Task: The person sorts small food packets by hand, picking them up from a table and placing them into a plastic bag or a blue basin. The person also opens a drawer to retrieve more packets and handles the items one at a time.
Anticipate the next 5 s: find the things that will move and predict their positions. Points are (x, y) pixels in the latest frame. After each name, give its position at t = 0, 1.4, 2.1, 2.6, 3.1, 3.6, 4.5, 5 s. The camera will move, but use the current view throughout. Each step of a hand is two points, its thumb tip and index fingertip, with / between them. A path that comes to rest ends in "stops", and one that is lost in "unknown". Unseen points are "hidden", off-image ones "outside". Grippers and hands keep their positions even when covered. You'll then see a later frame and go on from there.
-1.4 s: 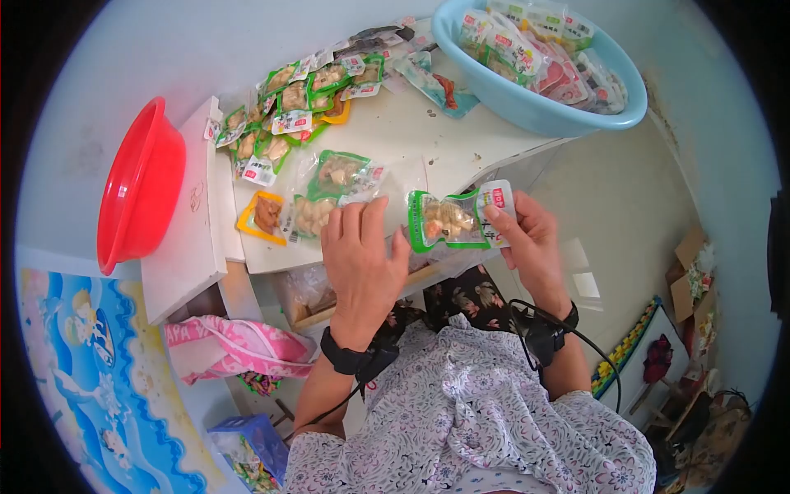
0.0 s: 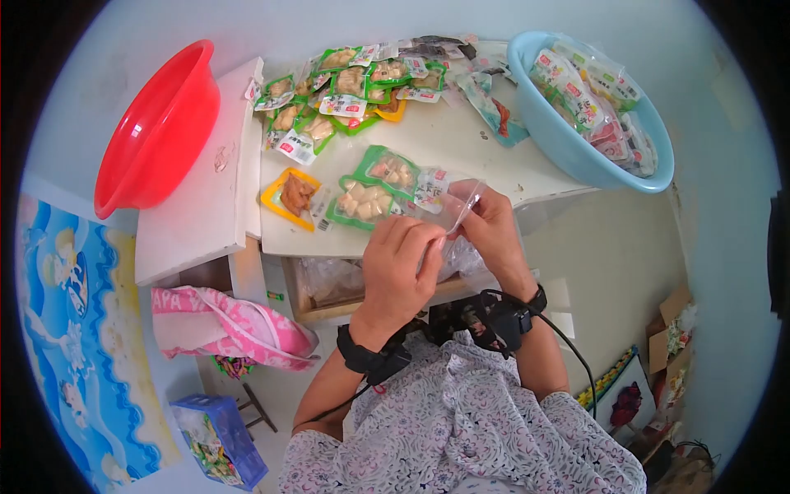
clear zip bag of green snack packets: (401, 198) (362, 173) (359, 195) (371, 150) (388, 159) (408, 161) (406, 166) (403, 172)
left hand: (437, 239)/(437, 231) (390, 250)/(363, 205) (406, 226)/(365, 182) (408, 213)/(388, 177) (422, 228)/(401, 185) (420, 218)/(402, 177) (391, 173)/(380, 153) (397, 185)/(381, 155)
right hand: (443, 195)/(440, 194) (399, 127)/(379, 58) (368, 144)/(285, 102) (446, 188)/(455, 140) (435, 208)/(441, 155) (434, 219)/(436, 166) (429, 169)/(416, 155) (429, 165)/(415, 159)

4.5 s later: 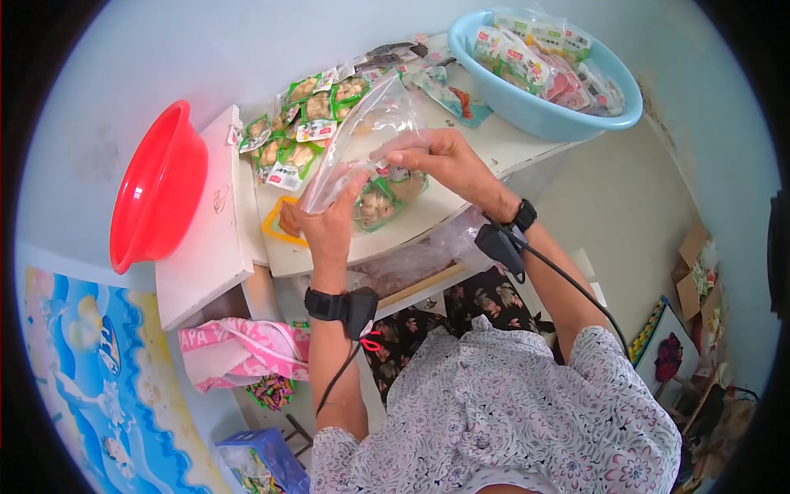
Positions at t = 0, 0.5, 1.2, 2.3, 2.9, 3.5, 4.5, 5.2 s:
clear zip bag of green snack packets: (373, 167) (373, 173) (368, 172) (375, 171) (385, 191) (393, 197) (405, 170) (616, 60)
left hand: (361, 176)/(349, 161) (369, 186)/(350, 163) (305, 166)/(315, 142) (329, 172)/(343, 163) (331, 183)/(293, 161) (391, 216)/(349, 153) (396, 245)/(363, 191) (398, 240)/(378, 186)
right hand: (392, 163)/(379, 155) (392, 161)/(381, 159) (407, 109)/(394, 118) (401, 137)/(400, 149) (404, 161)/(425, 169) (411, 138)/(419, 127) (442, 195)/(434, 139) (619, 54)/(637, 49)

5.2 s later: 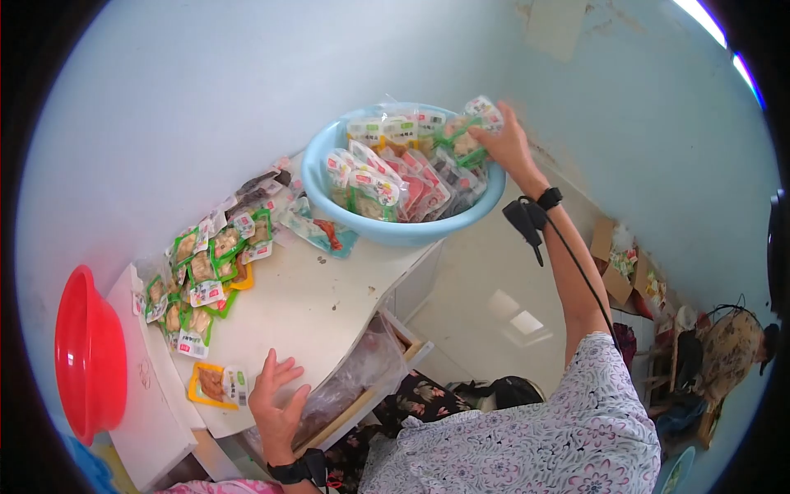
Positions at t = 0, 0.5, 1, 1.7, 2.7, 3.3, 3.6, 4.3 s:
clear zip bag with red seal line: hidden hidden hidden (360, 368) (311, 373) (326, 345) (326, 341) (313, 395)
left hand: (306, 390)/(272, 349) (293, 386)/(266, 353) (271, 384)/(254, 358) (275, 384)/(262, 360) (291, 410)/(287, 390) (344, 395)/(331, 392) (341, 419)/(323, 401) (285, 419)/(276, 400)
right hand: (471, 126)/(491, 108) (502, 136)/(505, 119) (390, 351)/(399, 343) (396, 378)/(380, 374) (321, 293)/(311, 287) (362, 288)/(354, 281) (362, 284)/(352, 280) (323, 322)/(314, 321)

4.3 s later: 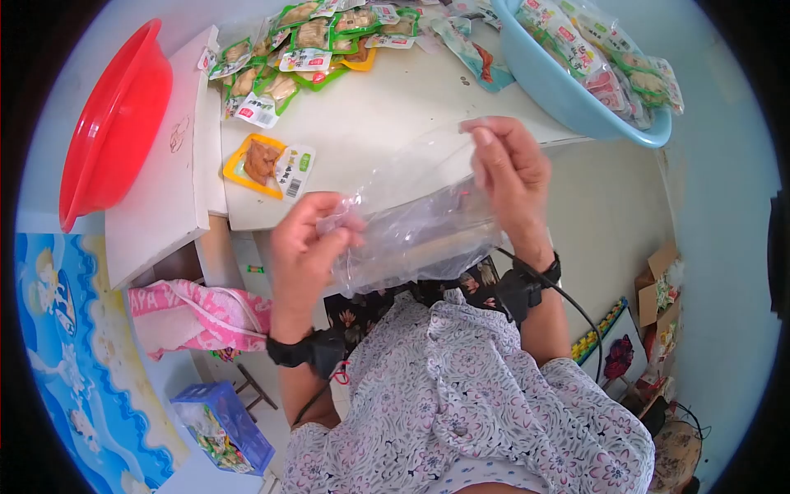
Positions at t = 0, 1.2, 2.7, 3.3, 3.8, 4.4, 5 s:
clear zip bag with red seal line: (410, 212) (371, 195) (344, 160) (346, 159) (347, 162) (336, 152) (286, 161)
left hand: (348, 231)/(348, 202) (263, 193)/(271, 184) (405, 143)/(408, 146) (402, 151)/(410, 155) (396, 149)/(404, 155) (380, 154)/(384, 152) (349, 174)/(356, 169)
right hand: (479, 132)/(465, 126) (460, 157)/(459, 163) (413, 164)/(413, 142) (415, 164)/(417, 132) (427, 158)/(427, 131) (429, 147)/(425, 117) (370, 40)/(363, 33)

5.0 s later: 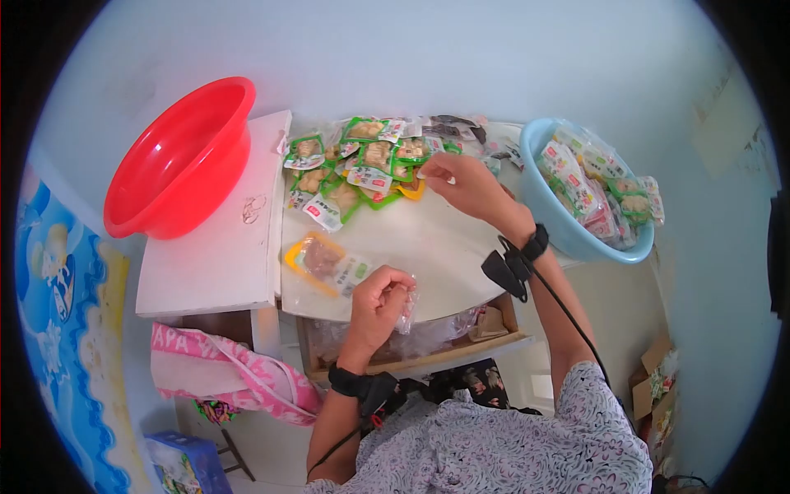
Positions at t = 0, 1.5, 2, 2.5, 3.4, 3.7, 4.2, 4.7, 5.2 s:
clear zip bag with red seal line: (352, 266) (372, 281) (372, 281) (372, 281) (372, 281) (372, 281) (372, 281) (373, 278) (400, 281)
green-edged snack packet: (413, 149) (462, 195) (444, 215) (437, 221) (427, 238) (444, 246) (472, 255) (463, 263) (450, 275)
left hand: (402, 288)/(409, 285) (422, 284)/(418, 263) (499, 345)/(496, 338) (482, 434)/(483, 428) (467, 382)/(486, 367) (435, 342)/(441, 322) (429, 287)/(403, 286) (416, 290)/(409, 295) (453, 296)/(449, 295)
right hand: (432, 179)/(427, 171) (513, 221)/(502, 210) (501, 237)/(492, 222) (495, 241)/(484, 230) (489, 254)/(478, 244) (492, 255)/(482, 245) (508, 263)/(499, 256) (507, 272)/(498, 266) (493, 280)/(489, 278)

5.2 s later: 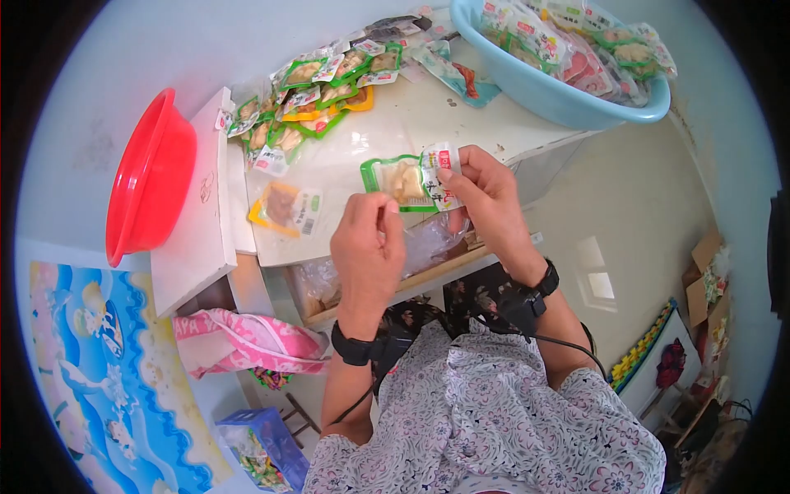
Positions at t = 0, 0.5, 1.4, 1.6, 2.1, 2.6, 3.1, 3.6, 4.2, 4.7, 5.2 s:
clear zip bag with red seal line: (331, 204) (342, 213) (327, 198) (325, 200) (329, 204) (313, 215) (375, 213) (379, 211) (384, 208) (379, 207) (365, 208)
green-edged snack packet: (411, 180) (347, 216) (317, 217) (315, 214) (314, 214) (295, 214) (337, 223) (362, 229) stops
green-edged snack packet: (383, 63) (383, 63) (383, 63) (379, 65) (410, 93) (431, 202) (391, 198) (378, 197) (395, 187) (362, 184) (350, 185)
left hand: (392, 205)/(388, 204) (407, 206)/(409, 206) (376, 211)/(372, 210) (375, 212)/(371, 211) (373, 209)/(368, 209) (355, 216)/(350, 210) (439, 227)/(442, 208) (324, 222)/(289, 197) (336, 219)/(296, 189) (339, 218)/(294, 171) (341, 206)/(280, 173)
right hand: (440, 173)/(438, 171) (400, 194)/(394, 196) (412, 80)/(403, 70) (395, 78)/(385, 71) (438, 94)/(428, 89) (481, 208)/(469, 203) (436, 216)/(429, 205) (426, 202)/(404, 167) (442, 200)/(428, 165) (390, 189)/(385, 175) (379, 192)/(383, 143)

